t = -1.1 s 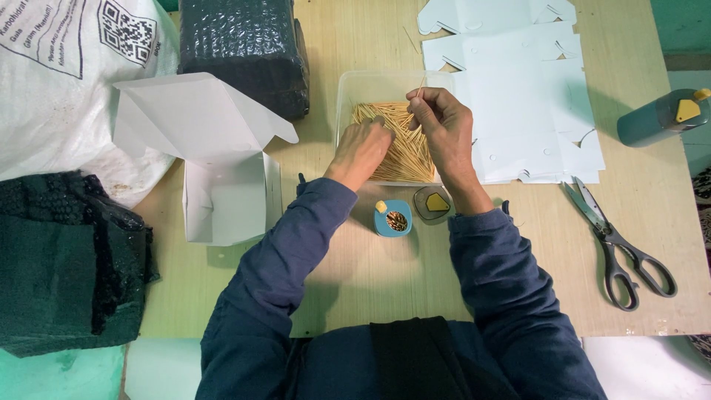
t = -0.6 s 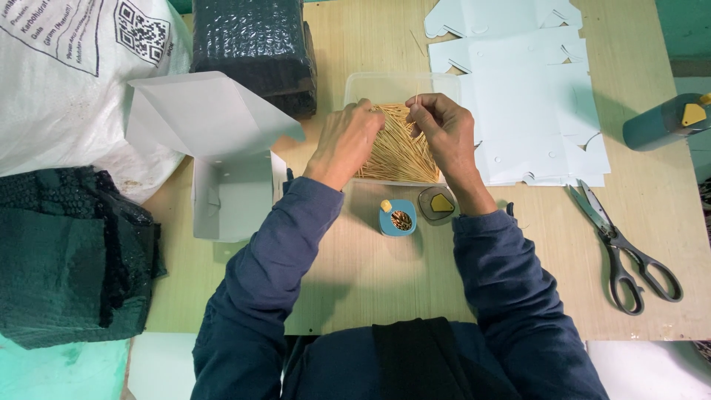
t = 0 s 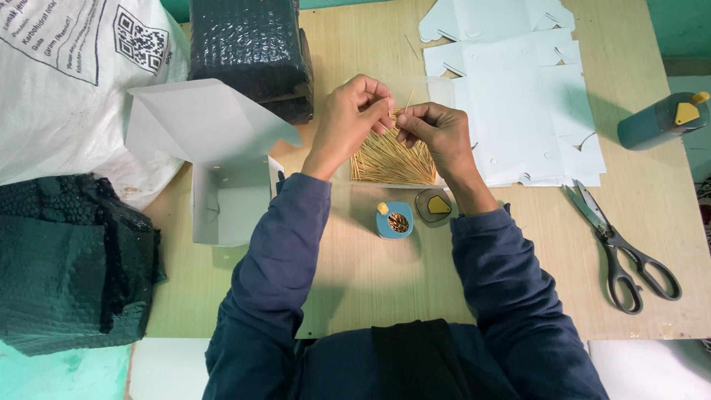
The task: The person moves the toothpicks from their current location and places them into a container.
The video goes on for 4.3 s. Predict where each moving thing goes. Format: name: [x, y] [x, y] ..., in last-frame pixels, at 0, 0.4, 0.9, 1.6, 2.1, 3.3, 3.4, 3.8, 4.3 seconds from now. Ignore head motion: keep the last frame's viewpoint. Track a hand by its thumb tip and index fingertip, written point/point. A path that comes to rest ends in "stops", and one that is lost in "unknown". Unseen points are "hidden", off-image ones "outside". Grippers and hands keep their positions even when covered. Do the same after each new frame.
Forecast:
small bunch of wooden toothpicks: [398, 112] [399, 108] [420, 94] [418, 99] [395, 114] [394, 113] [394, 117] [383, 131] [398, 161]
left hand: [389, 103]/[390, 99] [399, 94]/[394, 93] [388, 144]/[387, 146] [386, 114]/[384, 117] [386, 116]/[388, 120] [394, 121]/[395, 115] [398, 126]/[400, 123] [386, 137]/[389, 133] [398, 160]/[402, 161]
right hand: [397, 118]/[401, 118] [397, 113]/[396, 118] [418, 104]/[413, 97] [412, 107]/[413, 108] [393, 126]/[398, 126] [389, 132]/[394, 132] [393, 136]/[397, 136] [385, 157]/[393, 154] [394, 182]/[402, 164]

